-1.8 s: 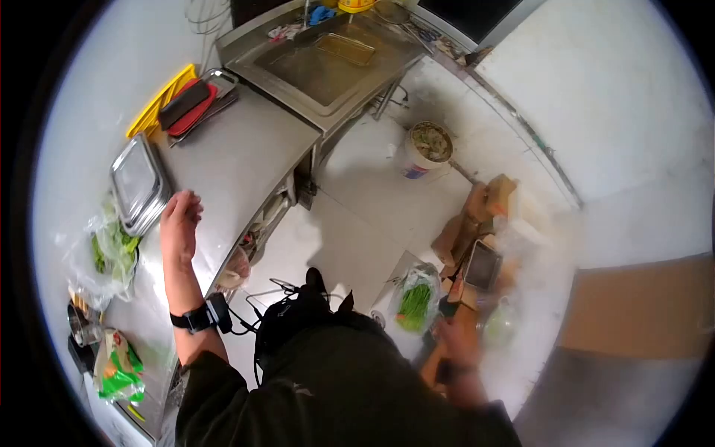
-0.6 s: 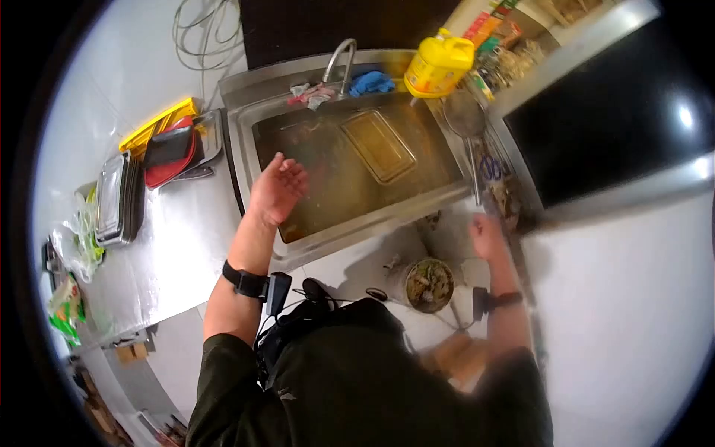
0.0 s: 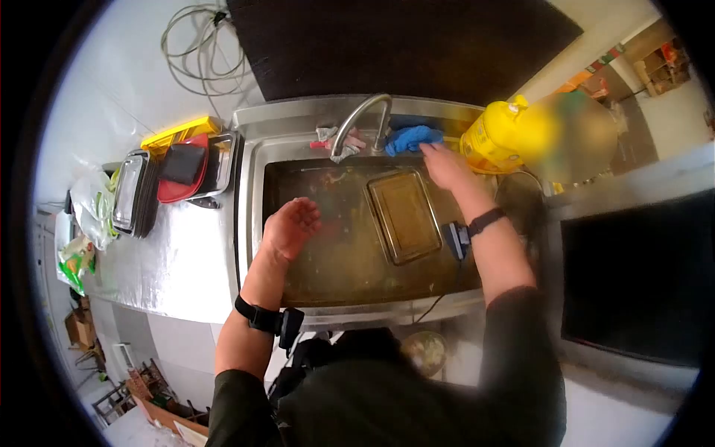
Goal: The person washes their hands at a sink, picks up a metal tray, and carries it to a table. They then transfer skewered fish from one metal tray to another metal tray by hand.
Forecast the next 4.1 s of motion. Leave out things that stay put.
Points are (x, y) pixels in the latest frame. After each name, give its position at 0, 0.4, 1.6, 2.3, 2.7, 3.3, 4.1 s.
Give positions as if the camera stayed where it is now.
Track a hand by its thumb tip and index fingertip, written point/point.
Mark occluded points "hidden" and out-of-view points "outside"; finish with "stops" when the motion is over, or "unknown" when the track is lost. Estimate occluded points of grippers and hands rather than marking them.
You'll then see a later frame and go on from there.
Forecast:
metal faucet handle: (388, 136) (387, 124) (391, 131) (391, 128) (390, 128) (392, 121) (390, 137)
left hand: (295, 198)/(306, 198) (331, 162)/(339, 162) (326, 134)/(329, 140) (319, 144)/(323, 144) (327, 138)/(335, 139) (331, 152)/(336, 155) (323, 218)/(314, 205)
right hand: (430, 156)/(425, 144) (395, 121)/(386, 115) (403, 129)/(401, 127) (403, 128)/(399, 125) (403, 127)/(400, 126) (400, 121)/(399, 117) (447, 284)/(448, 272)

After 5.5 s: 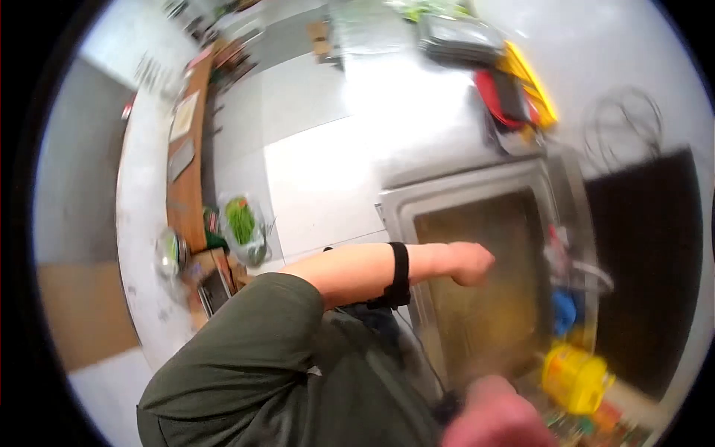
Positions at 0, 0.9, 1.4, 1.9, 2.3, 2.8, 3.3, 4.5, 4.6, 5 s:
deep dark metal tray: (214, 293) (214, 293) (214, 293) (214, 293) (214, 297) (209, 305) (185, 289) (215, 16) outside outside
left hand: (483, 283)/(483, 265) (196, 197)/(199, 195) (216, 343)/(221, 348) (229, 317)/(238, 318) (234, 307)/(238, 304) (235, 323)/(237, 323) (200, 323)/(202, 324) (187, 29)/(188, 31) (197, 8)/(198, 10) outside
right hand: outside (265, 181)/(269, 173) (279, 130)/(288, 128) (279, 160)/(286, 154) (280, 153)/(287, 146) (244, 174)/(252, 168) (282, 146)/(294, 143) (295, 12)/(297, 15) (292, 4)/(294, 7) outside

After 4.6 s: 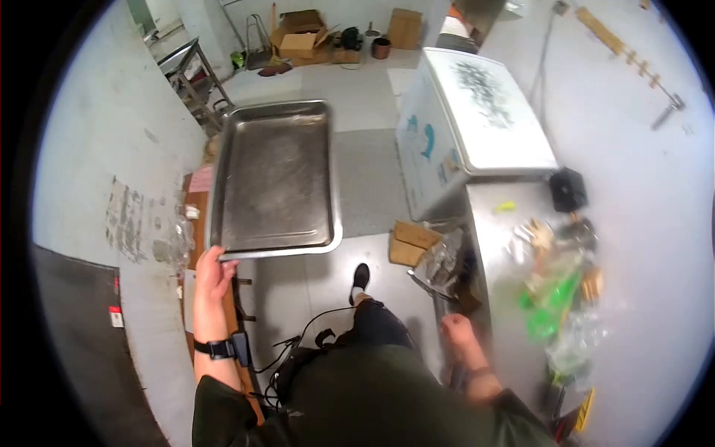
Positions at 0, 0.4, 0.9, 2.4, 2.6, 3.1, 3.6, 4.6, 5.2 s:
deep dark metal tray: (276, 179) (330, 74) (369, 22) outside outside (479, 6) (482, 4) outside outside
heavy olive door curtain: (478, 16) (478, 16) (478, 16) (478, 16) outside (548, 19) hidden hidden hidden
left hand: (218, 244)/(222, 245) (272, 96)/(276, 99) (332, 14)/(332, 22) outside/(442, 2) outside/(455, 1) (477, 6)/(477, 8) (481, 0)/(481, 1) outside outside
right hand: (444, 316)/(443, 320) (380, 111)/(376, 118) (381, 38)/(378, 44) outside outside outside (533, 49)/(537, 51) outside outside

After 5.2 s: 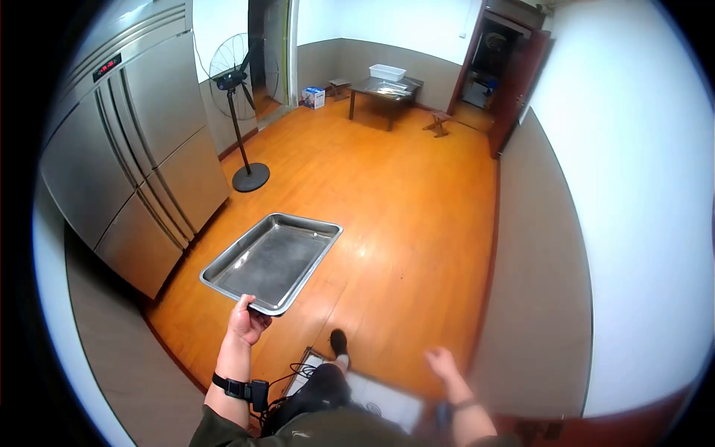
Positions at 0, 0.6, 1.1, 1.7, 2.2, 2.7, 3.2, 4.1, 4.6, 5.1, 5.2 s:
deep dark metal tray: (271, 261) (328, 130) (345, 87) (350, 72) (356, 63) (350, 62) (355, 62) (347, 73) (348, 85) (347, 97) (347, 96)
left hand: (253, 292)/(261, 296) (316, 138)/(321, 142) (338, 93)/(340, 96) (345, 75)/(346, 77) (352, 65)/(353, 68) (345, 65)/(346, 67) (347, 64)/(346, 66) (337, 75)/(337, 78) (338, 90)/(339, 93) (340, 103)/(339, 106) (340, 102)/(340, 106)
right hand: (425, 350)/(428, 349) (453, 305)/(456, 310) (430, 153)/(433, 157) (430, 151)/(432, 154) (418, 109)/(419, 112) (391, 94)/(390, 95) (370, 96)/(368, 98) (367, 95)/(365, 96) (369, 96)/(367, 98) (369, 96)/(368, 98) (373, 97)/(373, 100)

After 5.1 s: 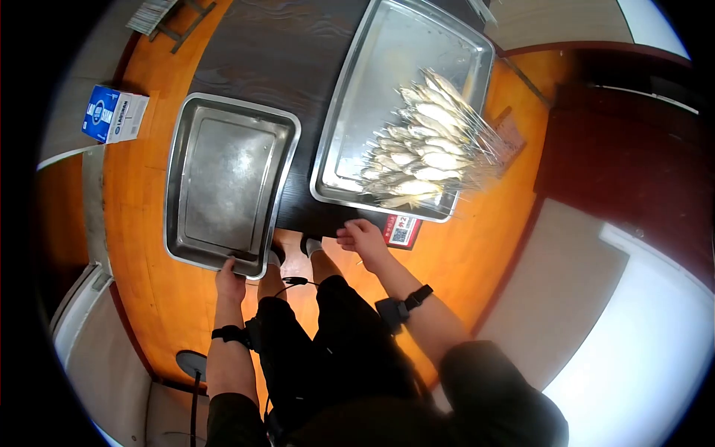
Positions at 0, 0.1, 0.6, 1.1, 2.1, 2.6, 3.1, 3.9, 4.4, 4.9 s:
bunch of skewered fish: hidden hidden hidden hidden (447, 139) (454, 139) (462, 139) (274, 229) (217, 229) (213, 234)
left hand: (231, 256)/(233, 248) (229, 255)/(233, 249) (189, 294)/(202, 295) (229, 373)/(235, 366) (318, 410)/(317, 396) (318, 412)/(317, 398) (319, 414)/(318, 400) (279, 413)/(280, 403) (295, 399)/(299, 394) (294, 384)/(298, 379)
right hand: (350, 220)/(346, 222) (370, 233)/(368, 234) (469, 257)/(473, 253) (484, 174)/(485, 153) (478, 170)/(474, 159) (482, 181)/(479, 158) (493, 175)/(495, 158) (324, 263)/(334, 243) (249, 258)/(254, 239) (243, 254)/(249, 252)

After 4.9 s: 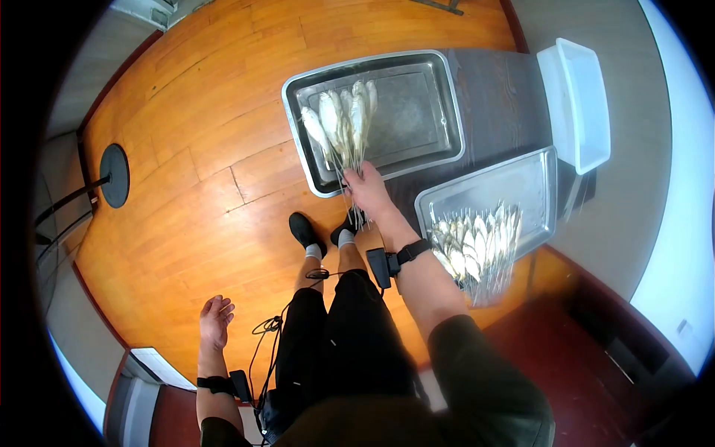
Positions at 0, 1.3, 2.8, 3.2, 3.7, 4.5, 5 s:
bunch of skewered fish: (342, 126) (358, 124) (375, 122) (376, 120) (392, 117) (403, 95) (400, 91)
right hand: (347, 166)/(347, 171) (390, 158)/(393, 160) (392, 174)/(403, 182) (383, 178)/(383, 187) (393, 174)/(387, 184) (351, 107)/(341, 106) (348, 97)/(346, 97)

